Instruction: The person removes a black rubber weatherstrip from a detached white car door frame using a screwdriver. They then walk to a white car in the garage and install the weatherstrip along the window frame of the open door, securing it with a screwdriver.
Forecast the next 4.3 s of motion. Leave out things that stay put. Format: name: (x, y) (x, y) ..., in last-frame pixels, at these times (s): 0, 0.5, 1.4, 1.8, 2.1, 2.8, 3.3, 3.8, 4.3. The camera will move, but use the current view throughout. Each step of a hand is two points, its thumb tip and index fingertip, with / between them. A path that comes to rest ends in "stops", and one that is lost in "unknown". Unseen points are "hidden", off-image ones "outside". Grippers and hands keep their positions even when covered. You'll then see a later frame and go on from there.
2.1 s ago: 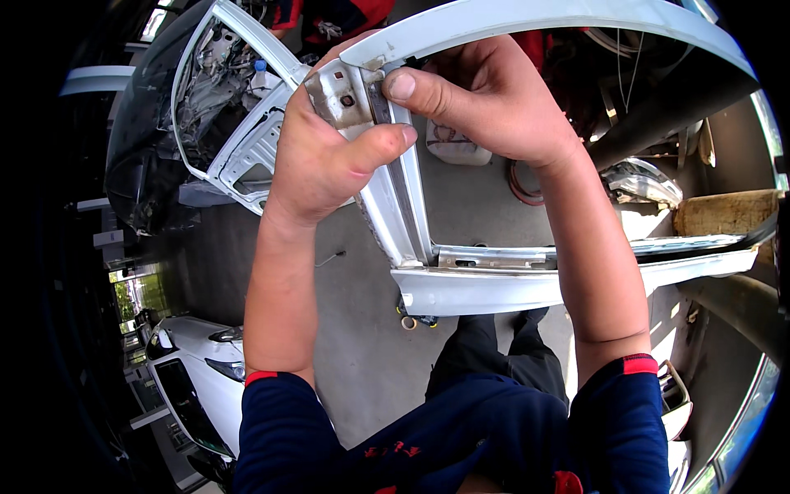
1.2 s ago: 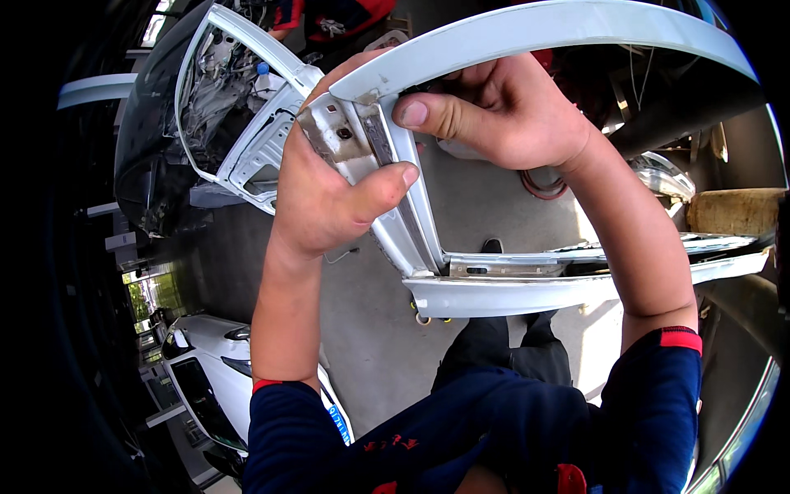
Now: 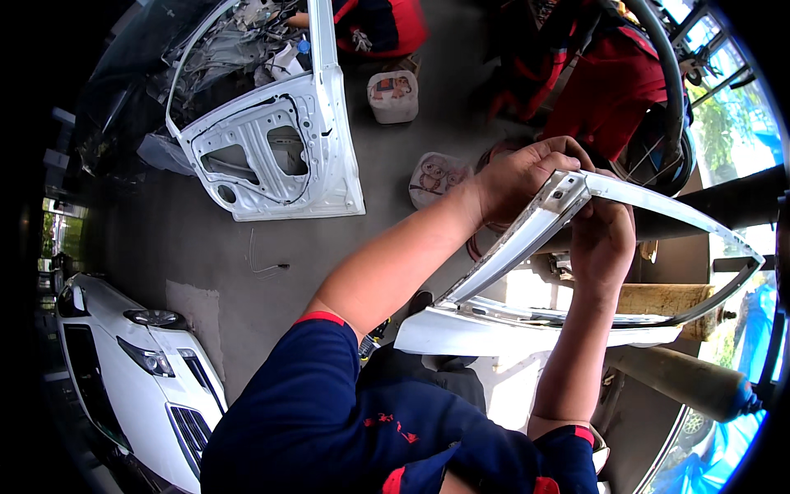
left hand: (582, 166)/(594, 175) (596, 181)/(613, 181) (557, 168)/(572, 174) (369, 237)/(376, 239) (312, 353)/(316, 355) (299, 242)/(303, 242) (323, 177)/(327, 183) (382, 104)/(386, 110) (507, 46)/(509, 49)
right hand: (609, 200)/(597, 176) (643, 200)/(622, 173) (597, 209)/(596, 179) (585, 236)/(578, 223) (562, 287)/(548, 285) (580, 380)/(603, 369) (474, 86)/(480, 68) unknown

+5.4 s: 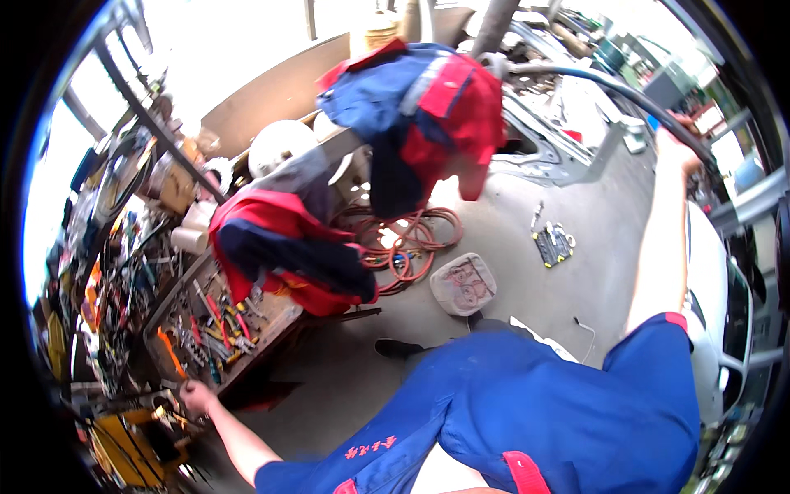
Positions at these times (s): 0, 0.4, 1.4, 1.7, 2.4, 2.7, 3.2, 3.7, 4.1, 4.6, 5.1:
orange and black screwdriver: hidden (201, 412) (602, 153) (632, 152) (603, 177) (598, 143) (570, 93) (575, 85) (574, 89) (583, 89) hidden
left hand: (187, 385)/(185, 386) (232, 402)/(227, 404) (579, 167)/(576, 161) (581, 113)/(567, 110) (596, 115)/(588, 111) (602, 115)/(593, 112) (619, 139)/(588, 127) (592, 124)/(589, 133) (592, 122)/(605, 135) (601, 120)/(618, 110) (599, 124)/(611, 115)
right hand: (700, 133)/(691, 126) (681, 123)/(675, 116) (628, 165)/(614, 155) (633, 161)/(628, 162) (607, 180)/(601, 175) (601, 146)/(592, 141) (572, 93)/(567, 88) (574, 86)/(576, 84) (569, 85)/(575, 84) (575, 86)/(586, 86) (573, 80)/(583, 83)

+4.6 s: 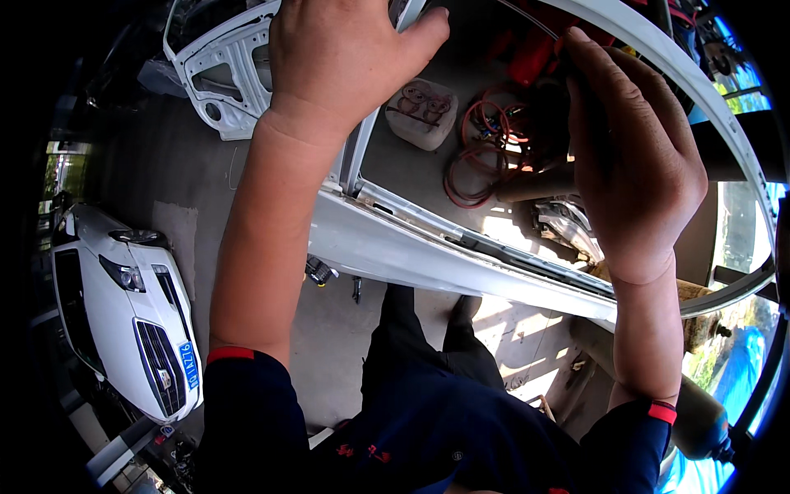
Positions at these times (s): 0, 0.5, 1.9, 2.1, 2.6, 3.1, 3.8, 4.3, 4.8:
orange and black screwdriver: (563, 47) hidden (578, 4) (589, 6) (586, 27) outside outside (613, 3) (552, 98)
left hand: outside outside (437, 3)/outside outside outside outside outside outside outside
right hand: (581, 79)/(570, 37) (608, 81)/(587, 48) (638, 36)/outside (646, 37)/outside (632, 53)/outside (611, 16)/outside (617, 27)/outside (658, 52)/outside (559, 144)/(535, 105)

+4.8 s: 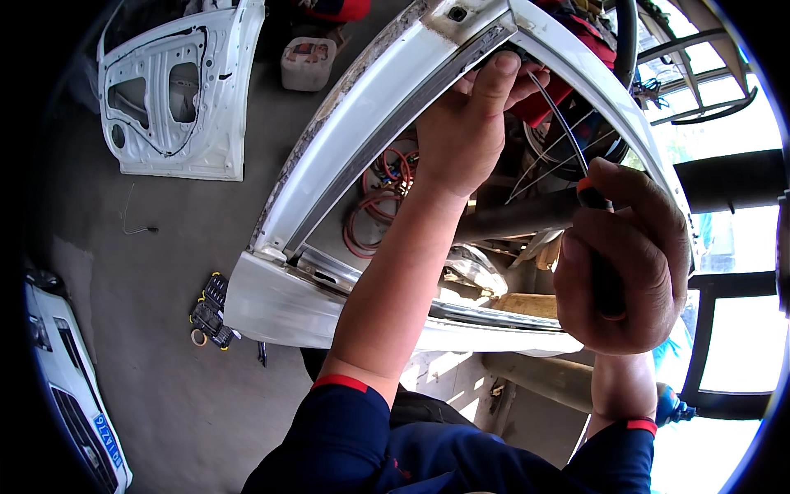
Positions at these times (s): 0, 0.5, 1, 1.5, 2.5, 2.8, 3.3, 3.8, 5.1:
orange and black screwdriver: (589, 191) (550, 140) (550, 124) (560, 122) (604, 104) (604, 139) (609, 108) (648, 266) hidden
black plastic corner clip: (518, 56) (518, 56) (518, 56) (518, 56) (499, 55) (504, 61) (511, 62) (490, 202) (608, 417)
left hand: (505, 60)/(486, 24) (498, 61)/(476, 20) (506, 60)/(499, 41) (497, 57)/(492, 41) (497, 60)/(482, 32) (483, 64)/(488, 47) (476, 52)/(474, 28) (448, 191)/(495, 180) (601, 407)/(593, 399)
right hand: (578, 227)/(586, 201) (546, 190)/(553, 174) (546, 171)/(553, 154) (575, 174)/(579, 160) (620, 154)/(614, 137) (609, 169)/(611, 158) (632, 136)/(622, 117) (677, 283)/(675, 264) (603, 421)/(612, 416)

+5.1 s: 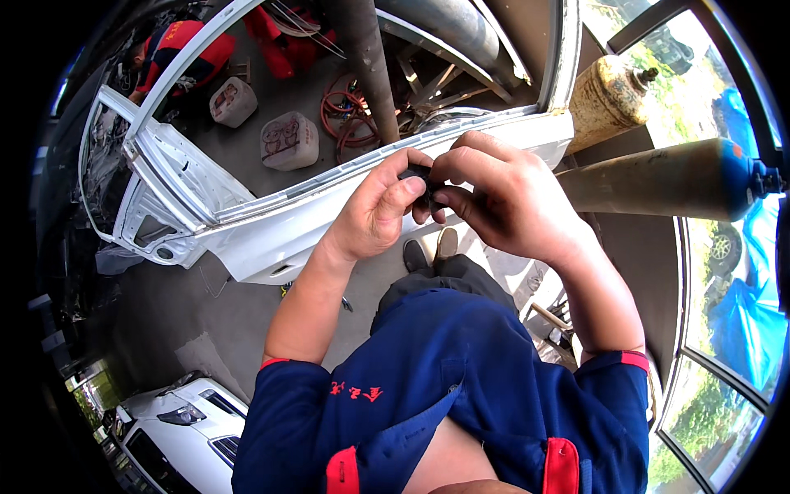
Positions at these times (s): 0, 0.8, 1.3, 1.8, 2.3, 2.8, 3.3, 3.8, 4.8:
orange and black screwdriver: hidden hidden (624, 17) outside outside outside outside outside outside
black plastic corner clip: (420, 185) (552, 128) hidden hidden hidden hidden hidden hidden hidden
left hand: (419, 176)/(440, 172) (528, 117)/(538, 111) outside outside outside outside outside outside outside
right hand: (457, 195)/(449, 180) (569, 132)/(568, 114) (653, 18)/(639, 14) outside outside outside outside outside outside

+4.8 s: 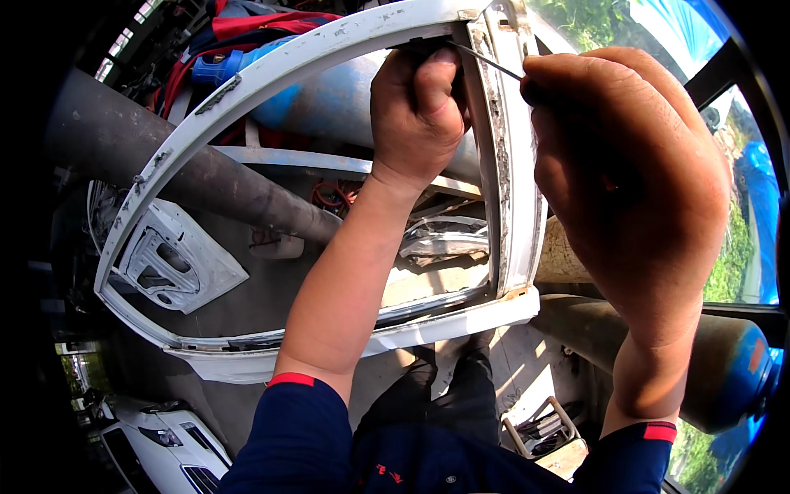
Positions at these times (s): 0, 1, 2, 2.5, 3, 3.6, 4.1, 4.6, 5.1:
orange and black screwdriver: (531, 86) (539, 90) (522, 30) (540, 80) (546, 80) (511, 209) (480, 289) (347, 469) (274, 490)
black plastic corner clip: (427, 47) (427, 47) (427, 47) (427, 47) (427, 47) (371, 175) (340, 269) (287, 468) outside
left hand: (432, 52)/(461, 63) (433, 54)/(465, 70) (443, 64)/(468, 63) (442, 64)/(463, 76) (443, 50)/(467, 51) (439, 78)/(457, 100) (360, 272)/(379, 238) (320, 469)/(299, 434) (284, 493)/(272, 483)
right hand: (556, 115)/(540, 75) (568, 123)/(547, 79) (549, 66)/(514, 45) (579, 95)/(552, 62) (577, 108)/(552, 61) (563, 129)/(539, 82) (495, 316)/(486, 256) (337, 462)/(307, 455) outside/(268, 489)

